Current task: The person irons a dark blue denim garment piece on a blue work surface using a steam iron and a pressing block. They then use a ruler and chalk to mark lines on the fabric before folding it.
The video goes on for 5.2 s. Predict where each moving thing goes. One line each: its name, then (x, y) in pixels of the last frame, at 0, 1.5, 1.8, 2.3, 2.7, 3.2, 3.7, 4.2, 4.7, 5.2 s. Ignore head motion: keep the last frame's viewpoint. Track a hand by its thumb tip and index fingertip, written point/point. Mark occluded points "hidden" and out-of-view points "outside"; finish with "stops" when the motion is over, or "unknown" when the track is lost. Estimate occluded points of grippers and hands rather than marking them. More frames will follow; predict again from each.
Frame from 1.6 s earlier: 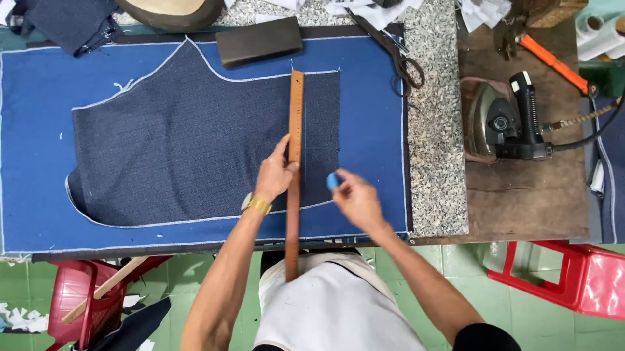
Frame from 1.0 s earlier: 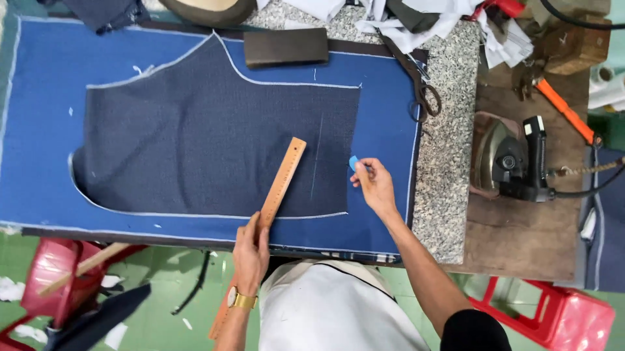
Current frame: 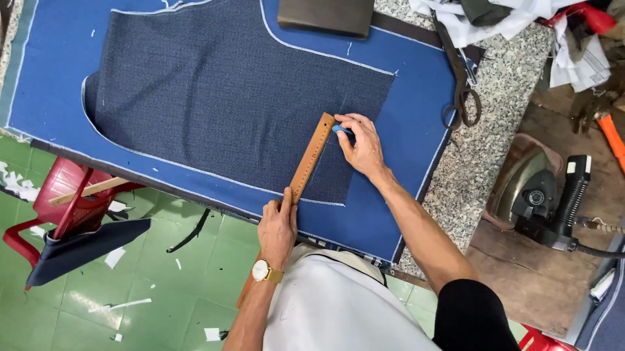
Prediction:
blue tailor's chalk: (338, 129) (344, 120) (347, 116) (340, 111) (337, 111) (357, 123) (330, 158) (322, 166) (322, 166) (324, 173)
right hand: (338, 131)/(340, 129) (345, 124)/(347, 122) (350, 119)/(351, 116) (348, 114)/(341, 107) (343, 115)/(338, 111) (362, 128)/(358, 121) (336, 161)/(331, 156) (327, 170)/(322, 164) (327, 169)/(322, 164) (330, 175)/(325, 169)

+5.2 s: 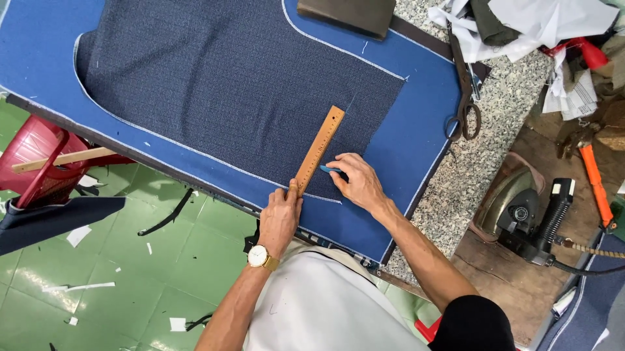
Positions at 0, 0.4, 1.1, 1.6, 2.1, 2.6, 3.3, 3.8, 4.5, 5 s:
wooden ruler: (292, 198) (292, 197) (293, 196) (291, 197) (292, 197) (294, 194) (293, 193) (293, 194) (278, 185) (270, 166)
blue tailor's chalk: (326, 169) (327, 168) (350, 127) (347, 107) (345, 109) (339, 152) (323, 163) (321, 164) (357, 154) (380, 164)
left hand: (301, 200)/(295, 181) (302, 198)/(296, 180) (303, 198)/(296, 179) (302, 200)/(296, 180) (302, 200)/(296, 181) (303, 198)/(296, 179) (302, 198)/(296, 179) (302, 198)/(296, 179) (284, 186)/(279, 169) (264, 163)/(265, 167)
right hand: (332, 172)/(328, 166) (333, 172)/(329, 166) (356, 134)/(350, 125) (353, 111)/(349, 104) (351, 115)/(349, 112) (344, 157)/(341, 150) (327, 166)/(323, 161) (327, 168)/(322, 165) (359, 160)/(357, 153) (383, 168)/(384, 159)

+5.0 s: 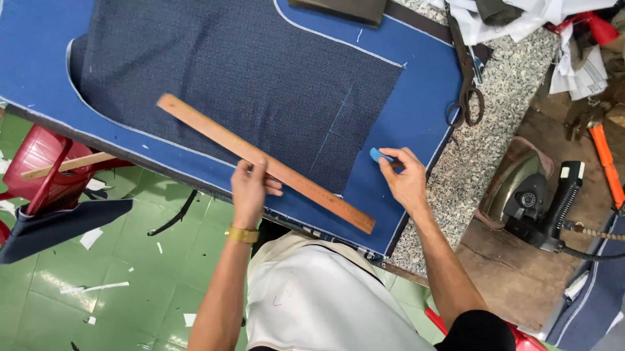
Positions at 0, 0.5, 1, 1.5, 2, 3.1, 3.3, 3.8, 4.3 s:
wooden ruler: (266, 163) (283, 159) (286, 158) (287, 158) (305, 139) (318, 106) (319, 106) (320, 105) (262, 157)
blue tailor's chalk: (377, 155) (350, 159) (314, 156) (332, 165) (403, 138) (344, 96) (333, 94) (369, 109) (428, 158)
left hand: (260, 160)/(262, 164) (286, 157)/(283, 161) (286, 154)/(283, 160) (287, 154)/(283, 160) (314, 142)/(304, 138) (326, 103)/(319, 106) (327, 102)/(319, 106) (327, 103)/(320, 106) (263, 156)/(260, 156)
right hand: (381, 159)/(381, 150) (353, 163)/(350, 155) (319, 159)/(316, 155) (337, 167)/(335, 163) (405, 143)/(406, 133) (349, 100)/(345, 93) (338, 99)/(335, 93) (371, 112)/(370, 106) (429, 164)/(434, 155)

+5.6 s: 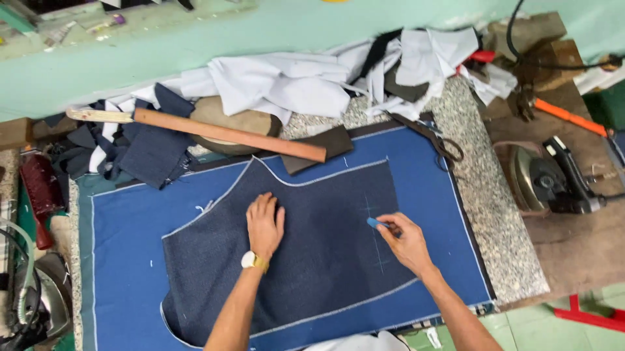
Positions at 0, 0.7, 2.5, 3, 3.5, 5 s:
blue tailor's chalk: (373, 222) (237, 8) hidden hidden hidden hidden
dark blue denim garment piece: (283, 249) (283, 249) hidden (430, 242) (324, 259) (285, 180)
left hand: (281, 207)/(277, 198) (281, 211)/(276, 199) (313, 314)/(311, 302) (343, 316)/(331, 258) (205, 326)/(195, 320) (69, 292)/(58, 319)
right hand: (378, 225)/(377, 219) (240, 13)/(234, 4) unknown

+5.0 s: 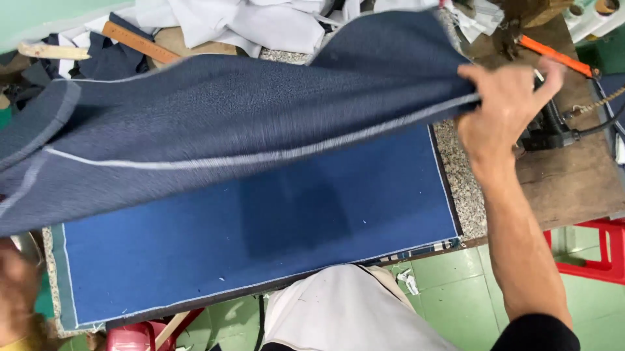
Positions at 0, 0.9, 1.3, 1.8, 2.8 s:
dark blue denim garment piece: (244, 112) (265, 187) (250, 192) stops
left hand: (23, 226)/(15, 252) (158, 273)/(161, 271) (148, 185)/(143, 170) (137, 167)/(109, 164) (239, 235)/(225, 219)
right hand: (460, 62)/(464, 64) (409, 211)/(405, 183) (271, 176)/(269, 155) (301, 142)/(309, 123) (480, 169)/(492, 149)

